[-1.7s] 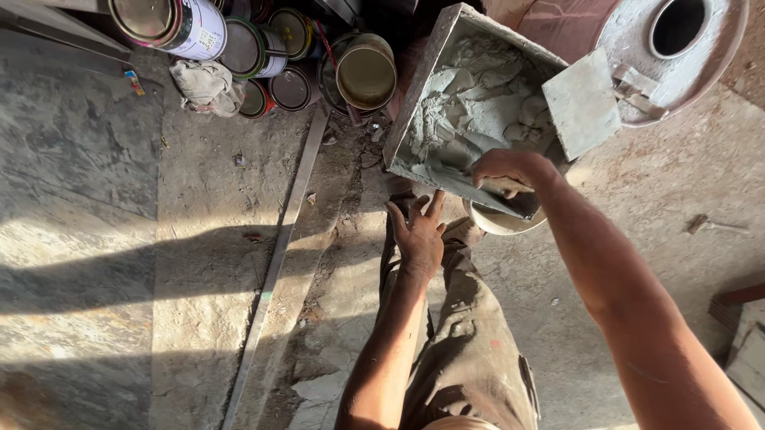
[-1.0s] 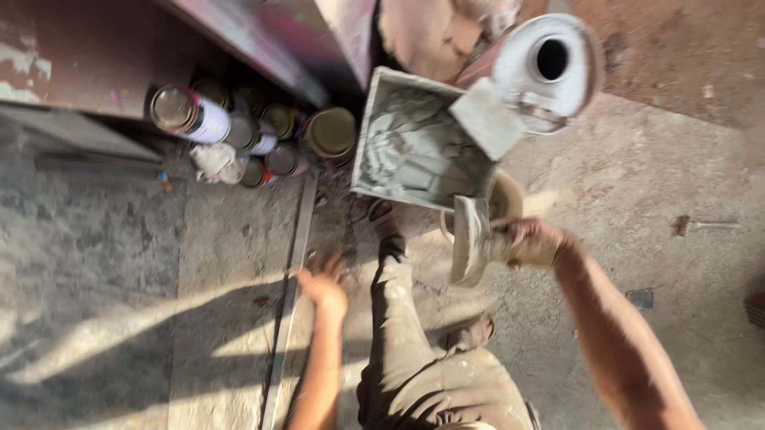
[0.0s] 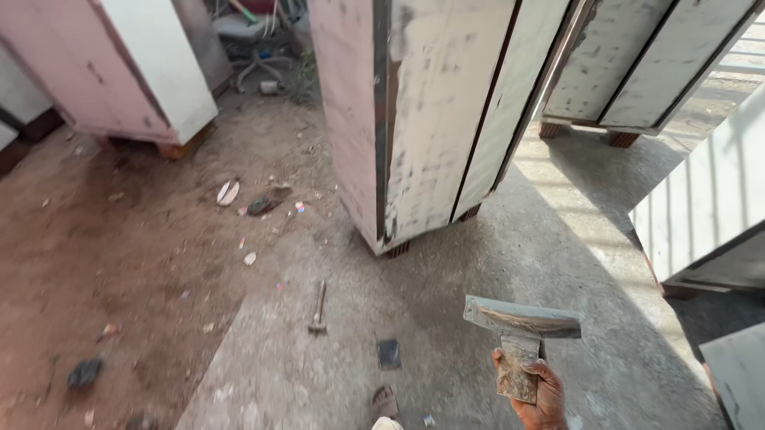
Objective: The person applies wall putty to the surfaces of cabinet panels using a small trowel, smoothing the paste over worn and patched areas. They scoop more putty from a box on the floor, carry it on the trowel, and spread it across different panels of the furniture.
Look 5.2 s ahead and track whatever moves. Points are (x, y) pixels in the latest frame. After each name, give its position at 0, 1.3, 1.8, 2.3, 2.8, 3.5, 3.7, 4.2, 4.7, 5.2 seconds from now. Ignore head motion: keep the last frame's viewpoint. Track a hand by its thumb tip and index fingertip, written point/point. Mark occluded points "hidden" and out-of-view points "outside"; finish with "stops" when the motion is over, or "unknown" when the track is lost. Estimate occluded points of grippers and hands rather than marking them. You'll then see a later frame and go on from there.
wide metal putty trowel: (520, 334) (418, 80) (557, 45) (553, 39) (576, 84) (601, 23) (591, 22) (575, 61) (477, 84) (409, 44)
cabinet door coated with grey putty: (440, 113) (440, 113) (440, 113) (440, 113) (440, 113) (440, 113) outside outside outside outside
pale cream cabinet door with handle slot: (514, 102) (514, 102) (514, 102) (514, 102) (514, 102) (537, 46) (535, 38) (524, 24) outside outside
right hand: (524, 362)/(512, 330) (412, 115)/(403, 86) (540, 62)/(565, 44) (553, 57)/(566, 30) (566, 88)/(585, 80) (571, 32)/(612, 27) (566, 34)/(603, 14) (552, 62)/(580, 57) (470, 110)/(457, 89) (419, 75)/(404, 62)

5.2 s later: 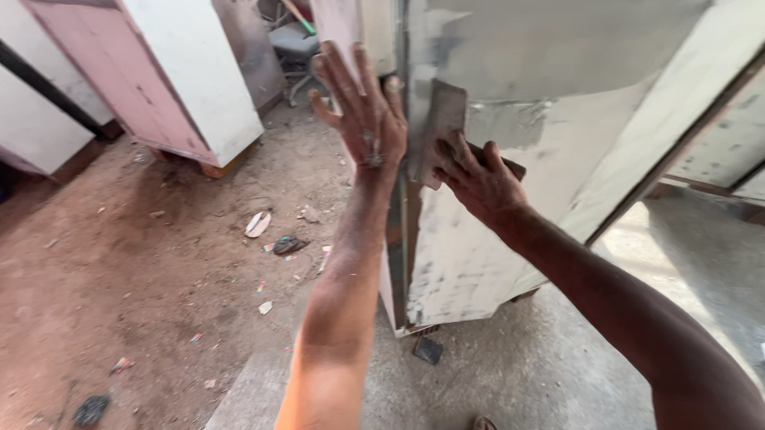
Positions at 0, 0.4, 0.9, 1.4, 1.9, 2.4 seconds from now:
wide metal putty trowel: (452, 141) (546, 131) (646, 126) (504, 145) (464, 115) (647, 103)
left hand: (391, 76)/(352, 44) (349, 74)/(281, 65) (324, 81)/(257, 77) (351, 68)/(285, 60) (359, 57)/(294, 51) (360, 83)/(292, 75)
right hand: (461, 186)/(442, 165) (547, 166)/(522, 151) (624, 170)/(616, 149) (508, 205)/(480, 187) (476, 163)/(470, 147) (660, 148)/(645, 139)

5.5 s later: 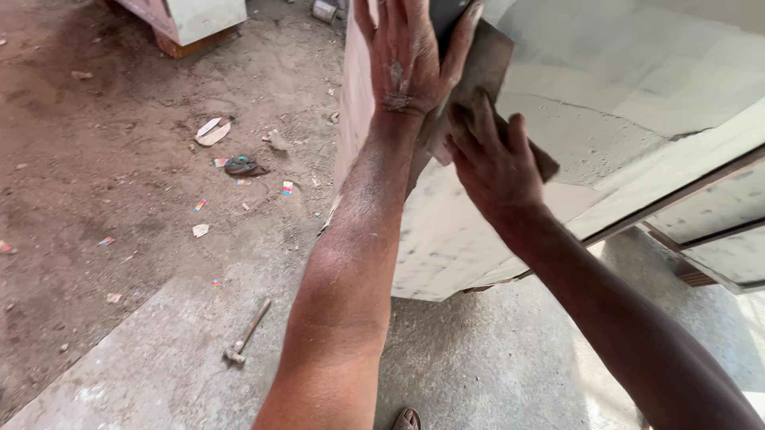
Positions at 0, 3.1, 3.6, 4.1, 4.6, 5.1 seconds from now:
wide metal putty trowel: (478, 102) (590, 212) (487, 223) (487, 211) (457, 145) (508, 140)
right hand: (459, 152)/(461, 130) (575, 236)/(561, 221) (462, 242)/(463, 219) (472, 236)/(467, 207) (460, 181)/(444, 166) (506, 176)/(492, 159)

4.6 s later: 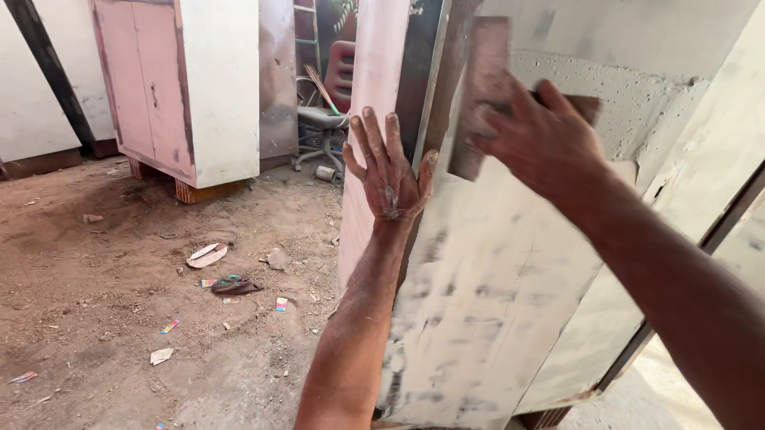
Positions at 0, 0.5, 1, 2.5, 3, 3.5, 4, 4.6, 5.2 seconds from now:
wide metal putty trowel: (493, 100) (548, 104) (700, 127) (477, 183) (594, 204) (678, 261) (470, 178) (576, 190) (590, 291)
left hand: (432, 145)/(387, 108) (419, 145)/(367, 111) (409, 143)/(354, 112) (393, 147)/(364, 122) (371, 148)/(327, 127) (373, 178)/(323, 164) (383, 175)/(344, 160) (376, 174)/(335, 161) (373, 177)/(335, 157)
right hand: (505, 150)/(481, 138) (557, 151)/(533, 138) (716, 178)/(679, 162) (485, 227)/(459, 210) (618, 234)/(568, 228) (656, 298)/(629, 279) (481, 226)/(457, 211) (581, 232)/(554, 220) (589, 323)/(570, 292)

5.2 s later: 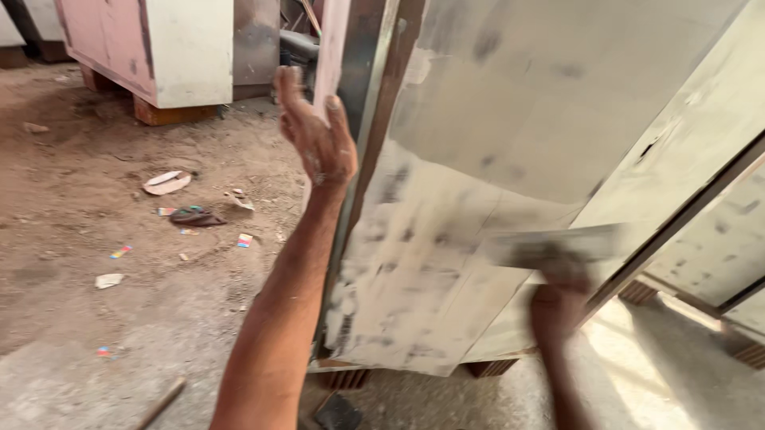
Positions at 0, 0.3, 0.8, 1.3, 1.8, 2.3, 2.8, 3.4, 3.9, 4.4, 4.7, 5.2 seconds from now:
wide metal putty trowel: (555, 251) (442, 200) (445, 261) (472, 213) (570, 237) (485, 287) (423, 184) (575, 233) (579, 347) (417, 274) (412, 285) (411, 250)
left hand: (334, 97)/(291, 68) (342, 103)/(307, 66) (354, 95)/(312, 59) (351, 96)/(309, 61) (324, 104)/(281, 84) (335, 91)/(291, 73) (336, 93)/(292, 68) (329, 104)/(282, 80) (312, 126)/(266, 108) (324, 248)/(278, 227) (325, 264)/(274, 228) (332, 254)/(282, 217)
right hand: (547, 283)/(534, 251) (420, 236)/(415, 192) (431, 279)/(412, 251) (476, 251)/(444, 231) (587, 265)/(538, 255) (479, 315)/(451, 290) (419, 232)/(400, 214) (576, 282)/(540, 256) (559, 357)/(574, 334) (400, 299)/(398, 270) (387, 308)/(394, 272) (411, 299)/(387, 278)

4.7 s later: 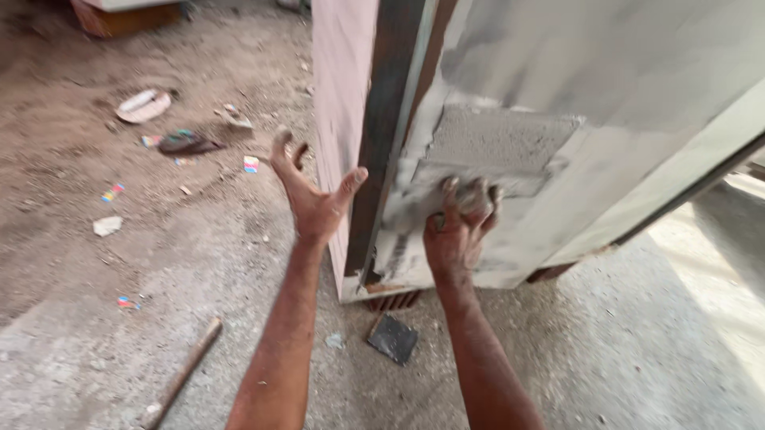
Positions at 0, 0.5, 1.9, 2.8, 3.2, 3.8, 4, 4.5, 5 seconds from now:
wide metal putty trowel: (473, 186) (472, 140) (537, 216) (655, 150) (614, 232) (450, 247) (479, 256) (464, 214) (468, 202)
left hand: (364, 170)/(285, 128) (372, 154)/(293, 110) (366, 160)/(305, 117) (360, 189)/(300, 114) (362, 188)/(300, 111) (380, 191)/(317, 122) (380, 182)/(316, 116) (382, 164)/(305, 112) (391, 184)/(325, 112)
right hand: (441, 219)/(449, 172) (475, 204)/(442, 181) (521, 260)/(497, 237) (649, 212)/(616, 185) (588, 253)/(579, 228) (426, 266)/(427, 230) (458, 266)/(445, 246) (472, 264)/(450, 242) (479, 241)/(447, 224)

